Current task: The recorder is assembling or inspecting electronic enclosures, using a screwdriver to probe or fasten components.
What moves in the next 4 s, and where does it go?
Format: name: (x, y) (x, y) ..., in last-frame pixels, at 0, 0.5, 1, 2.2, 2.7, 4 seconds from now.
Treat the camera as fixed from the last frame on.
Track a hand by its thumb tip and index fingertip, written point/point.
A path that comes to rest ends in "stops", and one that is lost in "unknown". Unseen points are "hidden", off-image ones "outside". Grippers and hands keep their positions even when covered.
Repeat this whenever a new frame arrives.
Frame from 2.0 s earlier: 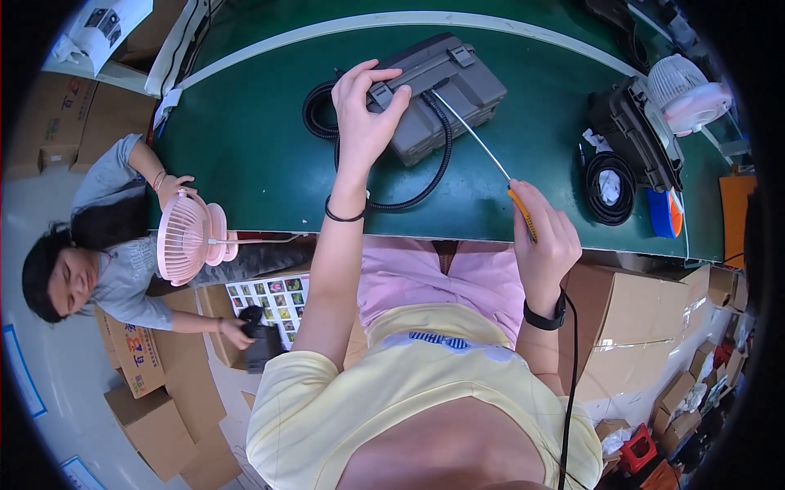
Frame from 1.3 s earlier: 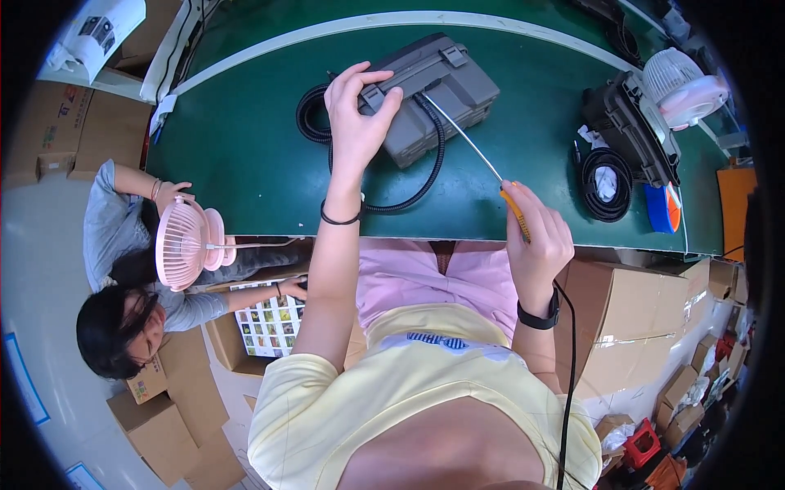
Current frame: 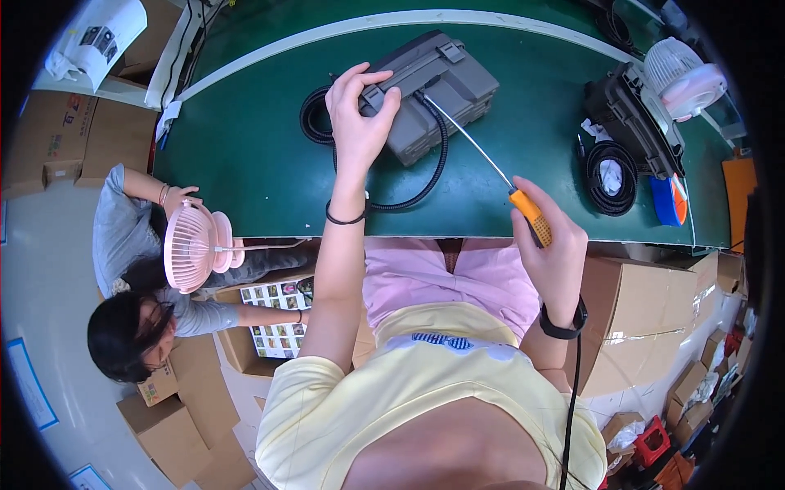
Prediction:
orange-handled screwdriver: (500, 174) (484, 171) (483, 178) (523, 173) (516, 149) (458, 141)
gray plastic case with cable: (432, 96) (433, 97) (432, 95) (425, 92) (425, 95) (268, 79)
left hand: (396, 94)/(387, 78) (397, 94)/(388, 78) (396, 94)/(387, 78) (398, 91)/(386, 74) (433, 165)/(362, 90) (445, 174)/(439, 142)
right hand: (517, 211)/(522, 180) (503, 210)/(500, 183) (506, 217)/(494, 188) (531, 220)/(532, 182) (508, 203)/(527, 163) (478, 185)/(477, 149)

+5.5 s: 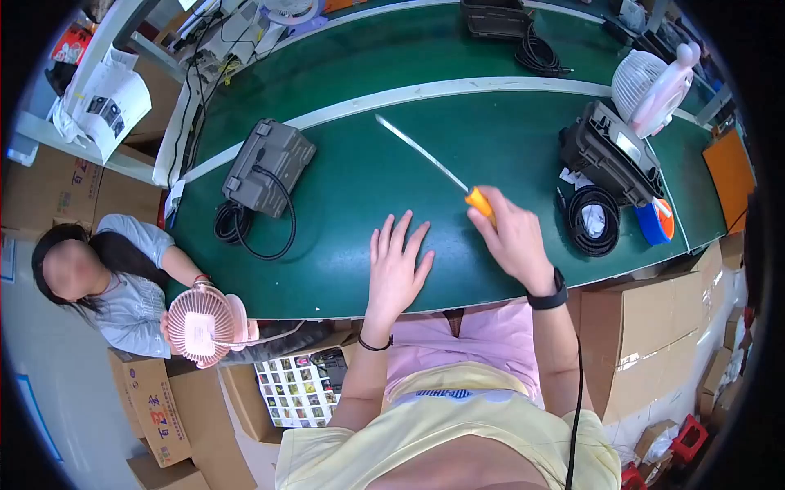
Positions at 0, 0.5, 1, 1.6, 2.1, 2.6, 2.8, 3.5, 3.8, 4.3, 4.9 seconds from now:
orange-handled screwdriver: (454, 180) (493, 128) (693, 202) (673, 168) (601, 141) (576, 119) (575, 109) (563, 210) (555, 223) (578, 159) (533, 169)
gray plastic case with cable: (610, 153) (610, 153) (610, 153) (597, 141) (529, 118) (520, 117) (517, 114) (381, 195) (394, 197) stops
coiled black cable: (592, 220) (592, 220) (592, 220) (592, 220) (592, 220) (592, 220) (592, 220) (534, 243) (536, 247) (527, 208) (513, 220)
left hand: (429, 253)/(424, 225) (428, 251)/(424, 223) (435, 249)/(428, 222) (437, 246)/(430, 220) (435, 248)/(428, 221) (433, 249)/(427, 221) (433, 248)/(429, 220) (428, 241)/(348, 231) (484, 307)/(491, 303) (551, 258)/(560, 229) (440, 235)/(426, 218)
right hand: (472, 211)/(481, 189) (489, 164)/(499, 152) (676, 194)/(675, 194) (637, 169)/(644, 171) (564, 152)/(572, 144) (518, 157)/(570, 128) (514, 142)/(567, 119) (525, 261)/(548, 232) (530, 267)/(559, 237) (533, 212)/(562, 192) (518, 207)/(538, 186)

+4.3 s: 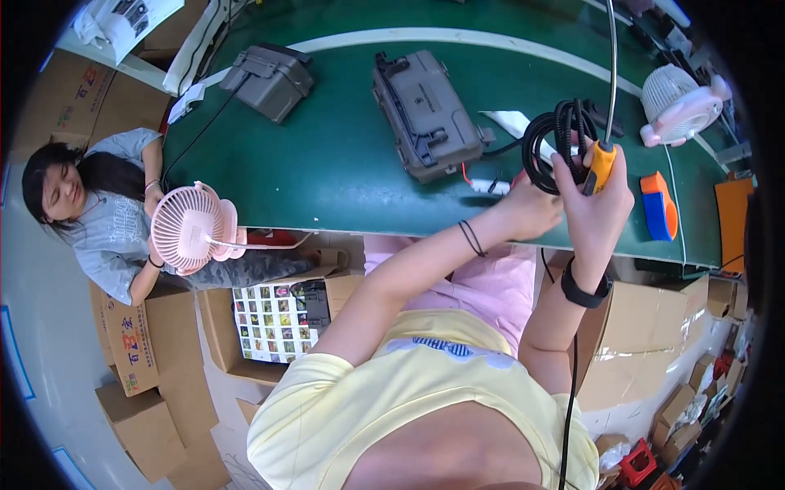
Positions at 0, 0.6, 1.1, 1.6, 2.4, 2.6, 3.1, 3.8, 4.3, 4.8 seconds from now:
orange-handled screwdriver: (610, 122) (561, 128) (491, 166) (457, 164) (444, 163) (446, 162) (470, 154) (459, 157) (561, 152) (574, 158)
gray plastic case with cable: (426, 115) (426, 115) (382, 93) (402, 99) (401, 99) (401, 99) (400, 99) (401, 98) (400, 98) (374, 95)
coiled black cable: (561, 145) (538, 162) (501, 175) stops
left hand: (560, 220)/(573, 195) (463, 162)/(454, 140) (368, 131)/(345, 113) (351, 110)/(340, 94) (346, 108)/(339, 94) (345, 108)/(339, 93) (346, 107)/(339, 92) (345, 108)/(338, 92) (337, 93)/(337, 82) (358, 114)/(352, 82)
right hand: (560, 158)/(590, 147) (541, 159)/(563, 146) (496, 199)/(507, 184) (475, 197)/(479, 168) (459, 198)/(461, 166) (464, 195)/(464, 164) (488, 187)/(486, 158) (477, 188)/(473, 161) (541, 187)/(553, 167) (549, 187)/(561, 166)

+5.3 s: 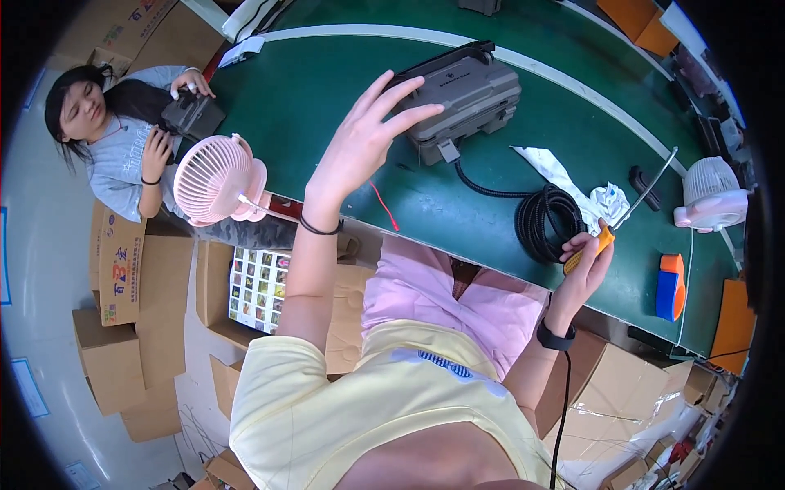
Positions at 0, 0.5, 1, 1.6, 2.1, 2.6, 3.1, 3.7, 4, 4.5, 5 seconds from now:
orange-handled screwdriver: (623, 218) (544, 193) (593, 203) (556, 139) (572, 147) (567, 145) (567, 148) (566, 149) (562, 149) (566, 152) (560, 166)
gray plastic case with cable: (459, 103) (459, 94) (455, 96) (472, 142) (475, 136) (470, 131) (473, 133) (472, 133) (471, 132) (479, 134) (464, 140)
red wire with white fuse holder: (373, 185) (373, 185) (373, 185) (373, 185) (373, 185) (373, 185) (406, 140) (385, 147) (486, 134) (466, 151) (466, 151)
left hand: (398, 133)/(435, 112) (436, 152)/(434, 86) (422, 139)/(427, 73) (418, 199)/(434, 145) (423, 128)/(434, 89) (405, 28)/(408, 24) (429, 169)/(414, 112) (406, 163)/(409, 126) (483, 149)/(483, 128) (464, 143)/(472, 112) (417, 45)/(397, 22)
right hand: (592, 236)/(600, 216) (536, 234)/(548, 214) (565, 236)/(579, 217) (517, 168)/(541, 158) (522, 170)/(548, 155) (513, 174)/(543, 147) (516, 178)/(540, 163) (518, 177)/(542, 160) (517, 178)/(543, 161) (516, 183)/(540, 167) (506, 195)/(536, 188)

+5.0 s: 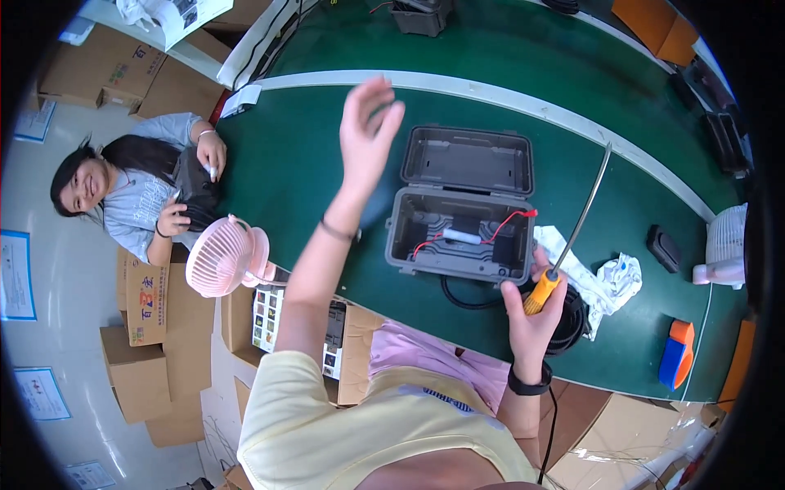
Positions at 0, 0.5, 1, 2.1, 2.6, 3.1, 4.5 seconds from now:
orange-handled screwdriver: (565, 249) (550, 260) (558, 247) (586, 242) (590, 244) (589, 250) (586, 244)
red wire with white fuse holder: (461, 236) (461, 236) (461, 236) (461, 236) (444, 231) (429, 225) hidden
gray plastic case: (421, 15) outside (574, 99) (595, 160) stops
left hand: (407, 109)/(383, 79) (424, 20)/outside (524, 122)/(515, 33) (438, 291)/(425, 264) (454, 296)/(437, 254) (511, 289)/(488, 233) (429, 262)/(437, 255)
right hand: (502, 283)/(536, 273) (482, 296)/(526, 278) (492, 280)/(534, 258) (514, 276)/(550, 260) (514, 279)/(550, 263) (516, 279)/(548, 266) (520, 271)/(545, 266)

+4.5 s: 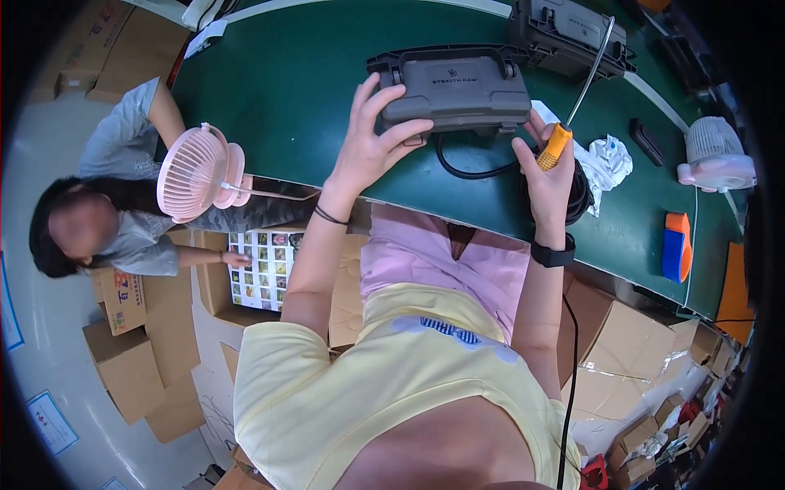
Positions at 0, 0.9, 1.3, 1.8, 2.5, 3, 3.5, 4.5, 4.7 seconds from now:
orange-handled screwdriver: (575, 108) (557, 70) (555, 54) (536, 53) (523, 46) (521, 46) (541, 54) (580, 58) (486, 43)
gray plastic case with cable: (451, 93) (446, 107) (447, 95) (447, 91) (440, 80) (457, 82) (450, 81) (444, 77) (442, 73)
white cloth strip: (545, 114) (545, 114) (545, 114) (545, 114) (545, 114) (545, 114) (545, 114) (526, 87) (457, 89)
left hand: (419, 141)/(430, 122) (412, 133)/(410, 99) (414, 115)/(407, 77) (394, 78)/(392, 60) (394, 70)/(385, 31) (459, 82)/(467, 18) (428, 46)/(432, 29) (401, 56)/(404, 40) (408, 60)/(409, 46)
right hand: (516, 138)/(539, 133) (505, 99)/(529, 105) (504, 83)/(530, 74) (499, 78)/(521, 90) (488, 65)/(508, 73) (488, 67)/(507, 75) (517, 76)/(527, 74) (530, 96)/(551, 83) (475, 94)/(490, 72)

